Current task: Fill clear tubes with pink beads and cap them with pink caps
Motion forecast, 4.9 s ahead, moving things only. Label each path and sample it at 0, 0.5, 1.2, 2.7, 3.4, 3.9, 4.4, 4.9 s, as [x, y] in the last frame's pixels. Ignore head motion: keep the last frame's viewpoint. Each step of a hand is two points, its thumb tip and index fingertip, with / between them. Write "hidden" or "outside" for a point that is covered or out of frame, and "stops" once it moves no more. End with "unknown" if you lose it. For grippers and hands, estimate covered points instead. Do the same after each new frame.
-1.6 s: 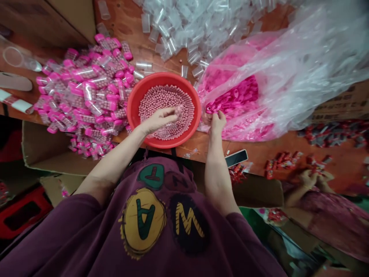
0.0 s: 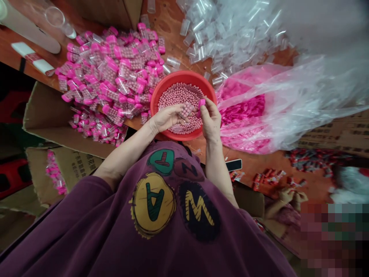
clear plastic tube: [187, 111] [183, 114] [184, 111] [185, 114] [173, 120] hidden hidden hidden
pink cap: [202, 103] [189, 107] [188, 104] [189, 106] hidden hidden hidden hidden
clear plastic tube: hidden hidden hidden hidden hidden [177, 109] [183, 113] [186, 114]
left hand: [184, 109]/[190, 106] [186, 107]/[186, 112] [187, 108]/[189, 106] [193, 108]/[190, 110] [177, 110]/[177, 112] [161, 91]/[161, 87] [177, 106]/[177, 107] [187, 116]/[188, 114]
right hand: [201, 105]/[199, 97] [190, 108]/[185, 102] [191, 105]/[187, 102] [179, 117]/[185, 100] [169, 127]/[173, 109] [175, 112]/[175, 105] [189, 113]/[188, 108] [229, 116]/[232, 115]

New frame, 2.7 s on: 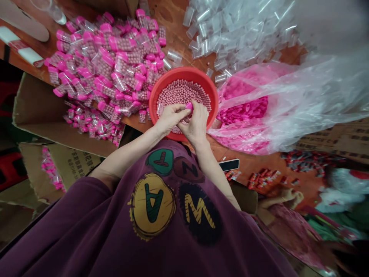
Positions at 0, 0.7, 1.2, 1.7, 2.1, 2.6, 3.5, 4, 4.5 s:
clear plastic tube: [185, 114] [173, 119] hidden hidden hidden hidden hidden hidden hidden
clear plastic tube: hidden hidden [177, 107] [183, 112] [186, 112] [191, 105] [189, 103] [189, 106] [186, 115]
pink cap: hidden hidden hidden hidden hidden [236, 120] [204, 109] [204, 108] [194, 107]
left hand: [194, 109]/[191, 111] [177, 109]/[176, 111] [160, 88]/[161, 84] [177, 104]/[177, 105] [187, 114]/[188, 112] [194, 109]/[195, 106] [198, 107]/[195, 100] [193, 108]/[194, 105] [188, 105]/[193, 112]
right hand: [178, 117]/[186, 99] [168, 126]/[173, 108] [175, 109]/[175, 103] [190, 112]/[188, 107] [230, 116]/[233, 114] [239, 115]/[235, 120] [202, 110]/[203, 109] [203, 110]/[202, 105] [195, 109]/[192, 106]

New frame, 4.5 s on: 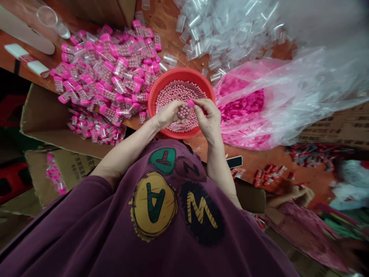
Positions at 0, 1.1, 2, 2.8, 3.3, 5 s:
left hand: [186, 102]/[190, 108] [183, 105]/[182, 111] [190, 108]/[184, 113] [193, 110]/[187, 115] [192, 109]/[187, 115] unknown
right hand: [192, 104]/[189, 102] [188, 107]/[184, 105] [189, 108]/[184, 106] [195, 113]/[189, 109] [193, 116]/[185, 108] [185, 123]/[185, 120]

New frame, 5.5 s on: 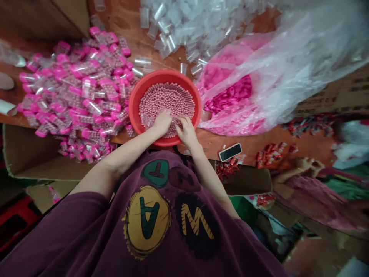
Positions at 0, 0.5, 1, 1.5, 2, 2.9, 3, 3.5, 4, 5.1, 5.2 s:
clear plastic tube: [174, 120] [175, 121] [179, 113] [178, 115] [175, 117] [168, 120] stops
pink cap: hidden hidden [219, 102] [210, 94] [176, 106] [169, 108] [169, 107] [167, 107] [168, 107] [173, 110] [172, 111]
right hand: [178, 125]/[176, 118] [215, 106]/[213, 103] [216, 98]/[217, 100] [211, 100]/[210, 100] [185, 112]/[178, 104] [178, 112]/[171, 109] [178, 110]/[172, 108] [171, 111]/[169, 107] [174, 111]/[168, 108] [175, 117]/[170, 109] [175, 118]/[169, 109]

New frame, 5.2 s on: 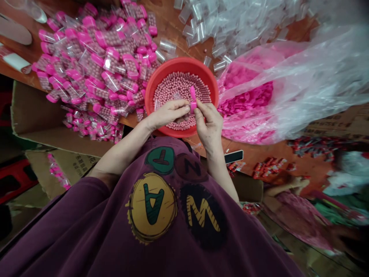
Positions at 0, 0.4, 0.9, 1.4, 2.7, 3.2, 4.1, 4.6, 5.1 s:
clear plastic tube: [186, 109] [185, 106] [182, 109] [180, 109] [179, 116] [181, 111] [182, 117] hidden hidden
pink cap: [193, 101] [195, 99] [189, 101] [187, 102] [186, 110] [185, 103] [186, 111] hidden hidden
left hand: [198, 107]/[189, 113] [197, 107]/[191, 111] [194, 107]/[189, 113] [190, 110]/[187, 112] [190, 110]/[187, 116] [182, 101]/[186, 105] [185, 110]/[185, 117] [137, 76]/[131, 71] [177, 101]/[175, 104]
right hand: [195, 108]/[190, 99] [195, 107]/[191, 98] [190, 108]/[187, 102] [187, 109]/[184, 104] [194, 98]/[186, 94] [170, 121]/[182, 94] [176, 119]/[182, 110] [177, 102]/[180, 96] [178, 99]/[180, 99]

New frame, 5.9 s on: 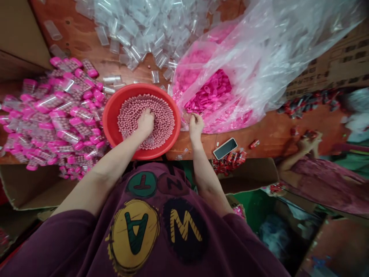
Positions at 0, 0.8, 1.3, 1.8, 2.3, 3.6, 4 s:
clear plastic tube: [150, 114] [153, 118] [149, 125] [141, 127] [136, 128] [127, 136] [136, 131]
pink cap: hidden hidden [207, 108] [141, 118] [142, 117] [131, 128] [134, 123]
left hand: [152, 119]/[156, 120] [158, 122]/[160, 116] [146, 122]/[155, 114] [139, 120]/[144, 122] [137, 132]/[140, 126] [129, 128]/[135, 130] [134, 125]/[138, 128]
right hand: [192, 114]/[189, 113] [189, 106]/[190, 105] [199, 98]/[198, 103] [141, 122]/[140, 113] [144, 121]/[138, 117] [136, 127]/[129, 112] [135, 139]/[131, 118]

